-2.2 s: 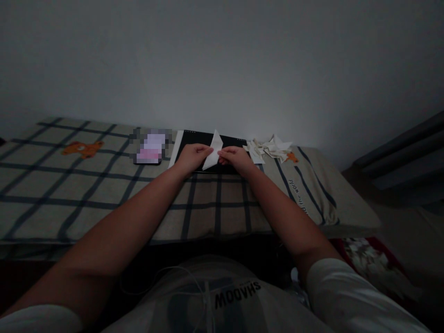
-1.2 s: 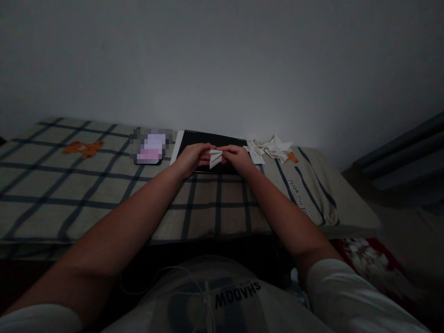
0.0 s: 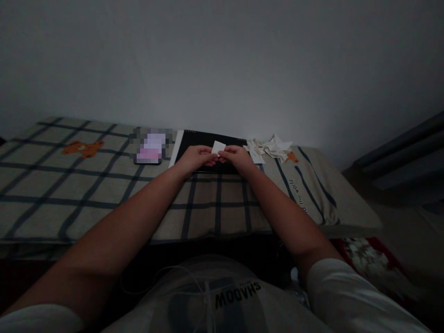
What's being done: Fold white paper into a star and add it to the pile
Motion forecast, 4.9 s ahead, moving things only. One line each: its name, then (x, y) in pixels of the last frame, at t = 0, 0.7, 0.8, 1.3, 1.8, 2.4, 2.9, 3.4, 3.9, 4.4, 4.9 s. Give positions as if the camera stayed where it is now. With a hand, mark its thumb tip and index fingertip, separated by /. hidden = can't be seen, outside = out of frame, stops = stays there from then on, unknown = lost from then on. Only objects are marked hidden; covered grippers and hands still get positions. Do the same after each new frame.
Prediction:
right hand: (217, 153)/(221, 156) (218, 150)/(221, 153) (218, 151)/(220, 153) (219, 153)/(218, 154) (220, 149)/(218, 147) (222, 147)/(220, 146) (223, 148)/(220, 146) (221, 149)/(219, 146) (227, 143)/(227, 152) (220, 149)/(222, 152) (218, 149)/(218, 148)

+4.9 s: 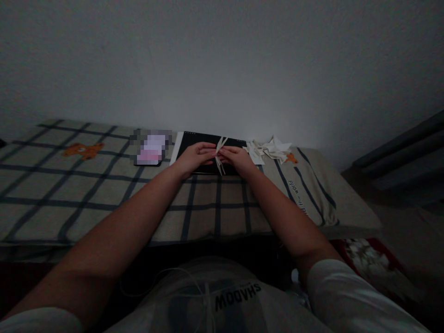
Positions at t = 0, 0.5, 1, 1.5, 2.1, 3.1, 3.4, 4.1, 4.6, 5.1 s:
left hand: (219, 154)/(216, 148) (218, 156)/(216, 143) (218, 157)/(216, 143) (214, 154)/(210, 140) (209, 157)/(206, 141) (214, 162)/(213, 164) (211, 165)/(213, 160) stops
right hand: (218, 151)/(217, 150) (219, 151)/(216, 148) (218, 153)/(216, 148) (219, 153)/(224, 154) (224, 150)/(225, 156) (226, 160)/(219, 159) (221, 168)/(214, 163) (214, 176)/(215, 169) (214, 170)/(214, 173) (223, 161)/(226, 165)

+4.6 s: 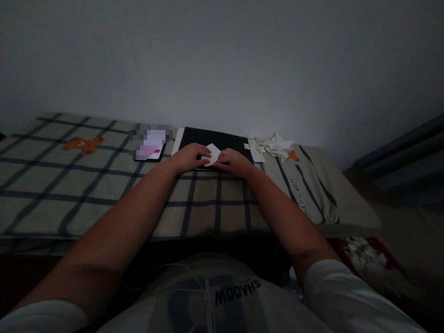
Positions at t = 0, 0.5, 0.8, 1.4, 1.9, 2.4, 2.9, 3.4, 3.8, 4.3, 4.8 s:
right hand: (214, 167)/(215, 170) (223, 158)/(226, 162) (223, 159)/(226, 163) (220, 162)/(216, 163) (218, 162)/(218, 164) (223, 166)/(222, 169) (222, 161)/(219, 163) (222, 161)/(217, 159) (221, 161)/(217, 162) (221, 162)/(219, 159) (223, 159)/(220, 159)

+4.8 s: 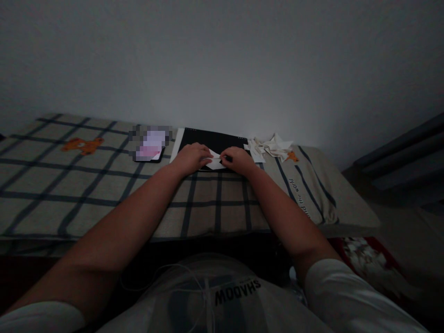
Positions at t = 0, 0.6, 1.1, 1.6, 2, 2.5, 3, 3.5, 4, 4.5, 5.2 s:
right hand: (223, 159)/(220, 160) (222, 159)/(221, 159) (222, 159)/(221, 151) (219, 164)/(215, 163) (221, 166)/(218, 167) (225, 169)/(225, 171) (220, 164)/(220, 166) (222, 164)/(222, 163) (223, 161)/(225, 160) (222, 158)/(223, 157) (222, 156)/(222, 147)

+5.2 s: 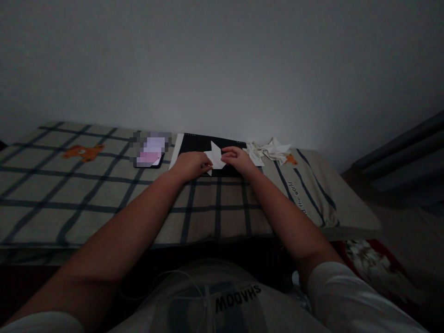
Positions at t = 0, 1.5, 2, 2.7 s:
white folded paper: (215, 157) (272, 142) (268, 149) (267, 149)
left hand: (211, 168)/(211, 166) (264, 146)/(266, 145) (271, 160)/(269, 156) (269, 160)/(267, 157)
right hand: (221, 160)/(221, 151) (280, 141)/(283, 137) (276, 152)/(277, 148) (272, 154)/(268, 154)

